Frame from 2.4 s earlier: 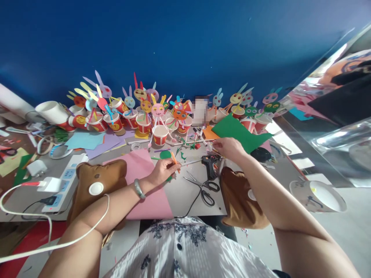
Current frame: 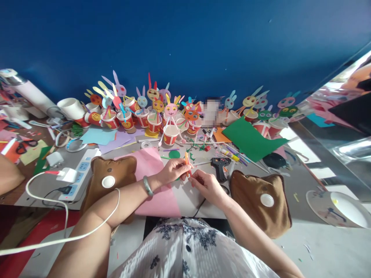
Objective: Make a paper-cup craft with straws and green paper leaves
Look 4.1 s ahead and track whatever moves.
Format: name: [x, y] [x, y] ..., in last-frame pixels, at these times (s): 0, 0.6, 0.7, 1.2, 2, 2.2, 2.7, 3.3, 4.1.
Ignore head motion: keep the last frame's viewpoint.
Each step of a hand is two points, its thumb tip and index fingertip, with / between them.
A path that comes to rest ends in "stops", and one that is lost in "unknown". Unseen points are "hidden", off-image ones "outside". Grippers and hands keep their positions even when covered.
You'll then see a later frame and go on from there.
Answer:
red-orange straw: [190, 171] [191, 162] [191, 163] [189, 166] [191, 161] [192, 161] [189, 162] stops
right hand: [189, 178]/[194, 184] [189, 176]/[188, 186] [189, 176]/[187, 185] [188, 177]/[189, 184] [189, 172]/[190, 179] stops

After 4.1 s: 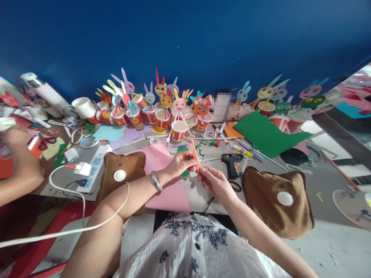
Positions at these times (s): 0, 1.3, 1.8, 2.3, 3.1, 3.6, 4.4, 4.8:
large green paper sheet: [267, 134] [267, 134] [267, 134] [267, 134] [267, 134] [279, 123] [274, 124] [281, 125]
right hand: [200, 167]/[198, 176] [197, 170]/[198, 177] [253, 149]/[253, 150] [250, 153]/[255, 155] [243, 142]/[245, 138] [244, 141]/[246, 139] [247, 138]/[249, 136] [247, 136]/[248, 132]

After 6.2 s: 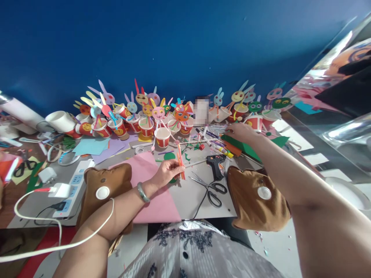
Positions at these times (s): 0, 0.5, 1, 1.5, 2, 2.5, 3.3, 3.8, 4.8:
large green paper sheet: [253, 148] [253, 148] [253, 148] [253, 148] [253, 148] [253, 148] [254, 148] [249, 140] [239, 125]
right hand: [225, 133]/[227, 132] [216, 134]/[216, 132] [217, 137]/[217, 133] [214, 139]/[214, 135] [213, 138]/[212, 136] [211, 138]/[209, 133] [220, 138]/[224, 135] unknown

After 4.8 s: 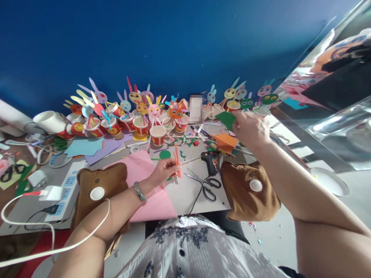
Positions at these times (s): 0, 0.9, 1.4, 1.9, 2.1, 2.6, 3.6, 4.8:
pale pink straw: hidden hidden hidden hidden hidden [216, 119] [178, 162] [180, 170]
large green paper sheet: [230, 121] [222, 148] stops
right hand: [235, 122]/[231, 117] [222, 128]/[225, 124] [214, 128]/[215, 124] unknown

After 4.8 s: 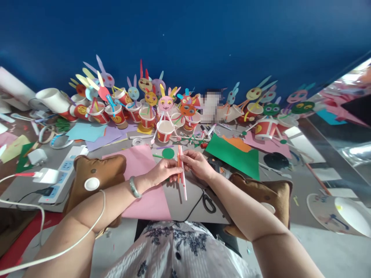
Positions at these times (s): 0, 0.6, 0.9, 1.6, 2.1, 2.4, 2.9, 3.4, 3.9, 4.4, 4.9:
light orange straw: [179, 164] [181, 165] [180, 165] [180, 163] [180, 163] [179, 158] [176, 154] [174, 153] [181, 161] [180, 162] [178, 160]
red-orange straw: [181, 165] [183, 165] [183, 164] [183, 164] [181, 166] [175, 170] [180, 159] [174, 173] [180, 176] [178, 181] [178, 175]
pale pink straw: [183, 174] [184, 174] [183, 173] [183, 172] [185, 172] [184, 168] [192, 168] [191, 165] [181, 171] [181, 173] [178, 170]
left hand: [186, 169]/[186, 174] [187, 167]/[187, 173] [186, 166]/[186, 173] [186, 166]/[183, 171] [186, 168]/[179, 171] [183, 163]/[178, 169] [179, 155]/[178, 165] [180, 156]/[177, 164] [186, 167]/[187, 174] [185, 167]/[185, 174] [184, 163]/[180, 170]
right hand: [181, 156]/[182, 160] [182, 156]/[184, 159] [182, 157]/[184, 158] [184, 156]/[184, 157] [187, 153]/[187, 154] [190, 149]/[192, 153] [189, 168]/[189, 168] [191, 159]/[192, 159] [181, 158]/[185, 152] [185, 155]/[188, 151] [189, 152]/[190, 155]

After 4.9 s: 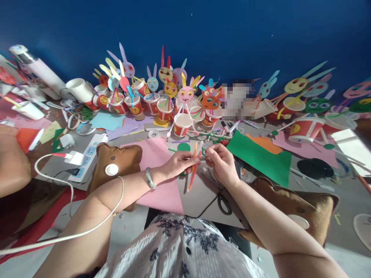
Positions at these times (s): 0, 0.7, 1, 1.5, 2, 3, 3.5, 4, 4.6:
light orange straw: [195, 155] [194, 159] [193, 157] [197, 164] [196, 164] [196, 167] stops
red-orange straw: [194, 171] [203, 171] [202, 172] [198, 174] [198, 175] [200, 177] [199, 177] stops
pale pink straw: [195, 166] [195, 174] [195, 173] [196, 175] [196, 176] [198, 180] [197, 181] stops
left hand: [202, 159]/[196, 166] [201, 161]/[197, 169] [201, 157]/[197, 165] [205, 166]/[202, 174] [204, 164]/[203, 176] [202, 167]/[203, 177] [204, 167]/[203, 179] [204, 164]/[203, 176] [204, 162]/[206, 173]
right hand: [208, 149]/[208, 152] [202, 149]/[202, 155] [202, 151]/[202, 154] [202, 152]/[202, 153] [200, 155]/[202, 155] [197, 157]/[196, 157] [198, 156]/[198, 158] [197, 157]/[198, 158] [198, 156]/[196, 156]

